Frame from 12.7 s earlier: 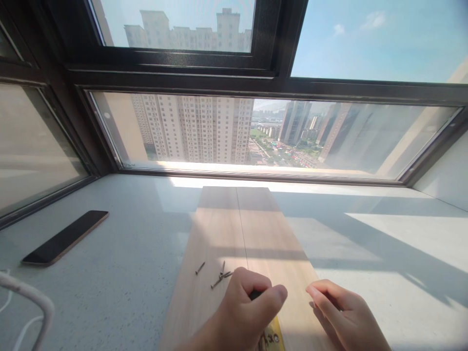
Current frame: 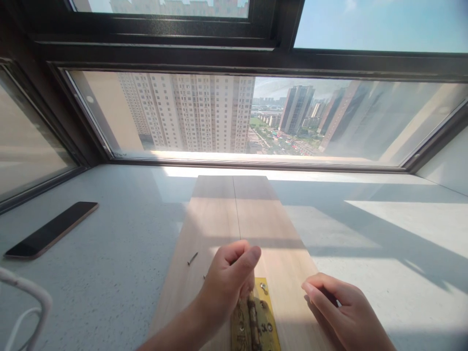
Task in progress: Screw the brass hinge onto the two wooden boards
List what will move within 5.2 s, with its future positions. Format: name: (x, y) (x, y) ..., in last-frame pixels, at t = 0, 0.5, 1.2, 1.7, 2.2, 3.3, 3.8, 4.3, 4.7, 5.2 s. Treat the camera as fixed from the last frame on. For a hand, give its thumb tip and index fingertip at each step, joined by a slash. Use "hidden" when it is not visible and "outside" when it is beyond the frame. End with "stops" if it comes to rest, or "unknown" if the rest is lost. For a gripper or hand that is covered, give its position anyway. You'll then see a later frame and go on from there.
short black-handled screwdriver: hidden (237, 272) (238, 271) (238, 274) (240, 282) hidden (245, 285) (242, 280) hidden hidden
left hand: (263, 247)/(245, 281) (262, 269)/(255, 255) (269, 266)/(252, 265) (268, 272)/(256, 273) (268, 275)/(262, 283) (272, 269)/(256, 293) (276, 268)/(254, 300) (266, 260)/(249, 301) (259, 272)/(243, 299) (251, 262)/(260, 270)
right hand: (308, 286)/(308, 305) (307, 287)/(309, 307) (270, 276)/(263, 285) (272, 276)/(273, 297) (287, 275)/(299, 293) (316, 274)/(325, 303) (316, 276)/(324, 303) (315, 277)/(323, 303) (314, 276)/(324, 305) (313, 277)/(326, 307)

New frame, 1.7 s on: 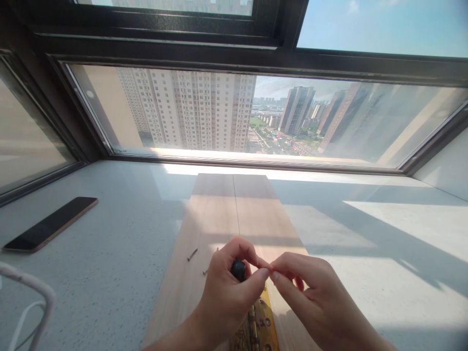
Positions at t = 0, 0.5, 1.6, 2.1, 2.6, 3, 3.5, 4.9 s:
short black-handled screwdriver: (238, 270) (240, 277) hidden (245, 280) (243, 275) hidden hidden (234, 269)
left hand: (268, 268)/(256, 269) (268, 271)/(261, 279) (273, 264)/(256, 288) (277, 263)/(254, 295) (267, 256)/(249, 296) (260, 267)/(243, 293) (252, 258)/(261, 266) (252, 243)/(238, 285)
right hand: (272, 272)/(272, 292) (286, 271)/(298, 289) (314, 271)/(323, 299) (314, 273)/(322, 299) (314, 274)/(321, 299) (312, 273)/(321, 302) (312, 274)/(323, 303) (309, 276)/(318, 303)

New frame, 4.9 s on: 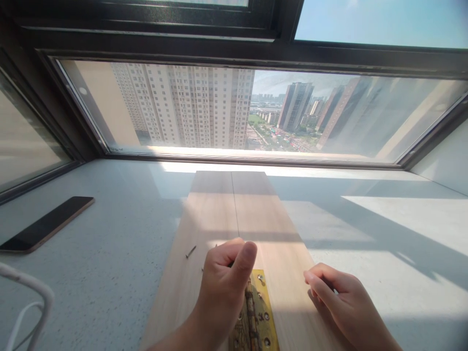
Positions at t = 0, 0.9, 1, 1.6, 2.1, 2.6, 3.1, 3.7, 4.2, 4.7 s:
short black-handled screwdriver: (232, 265) hidden hidden hidden (233, 278) hidden hidden (234, 273) (240, 269) (238, 271)
left hand: (250, 239)/(236, 281) (270, 261)/(238, 295) (268, 263)/(238, 293) (254, 251)/(240, 293) (257, 264)/(240, 294) (258, 254)/(235, 286) (241, 239)/(247, 268) (265, 268)/(235, 295) (264, 249)/(244, 289) (263, 249)/(247, 284)

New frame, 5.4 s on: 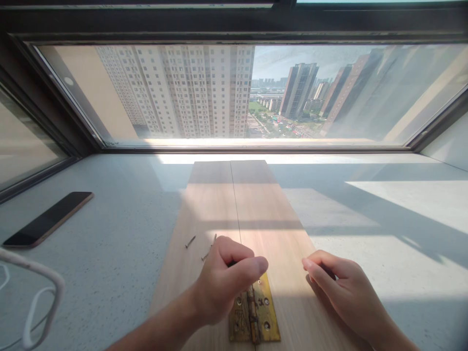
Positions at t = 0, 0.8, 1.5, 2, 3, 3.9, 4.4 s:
short black-handled screwdriver: (233, 264) hidden hidden hidden hidden (239, 272) (233, 256)
left hand: (262, 256)/(228, 282) (260, 240)/(234, 283) (250, 234)/(243, 280) (252, 244)/(227, 279) (249, 251)/(226, 272) (270, 257)/(240, 290) (265, 261)/(242, 279)

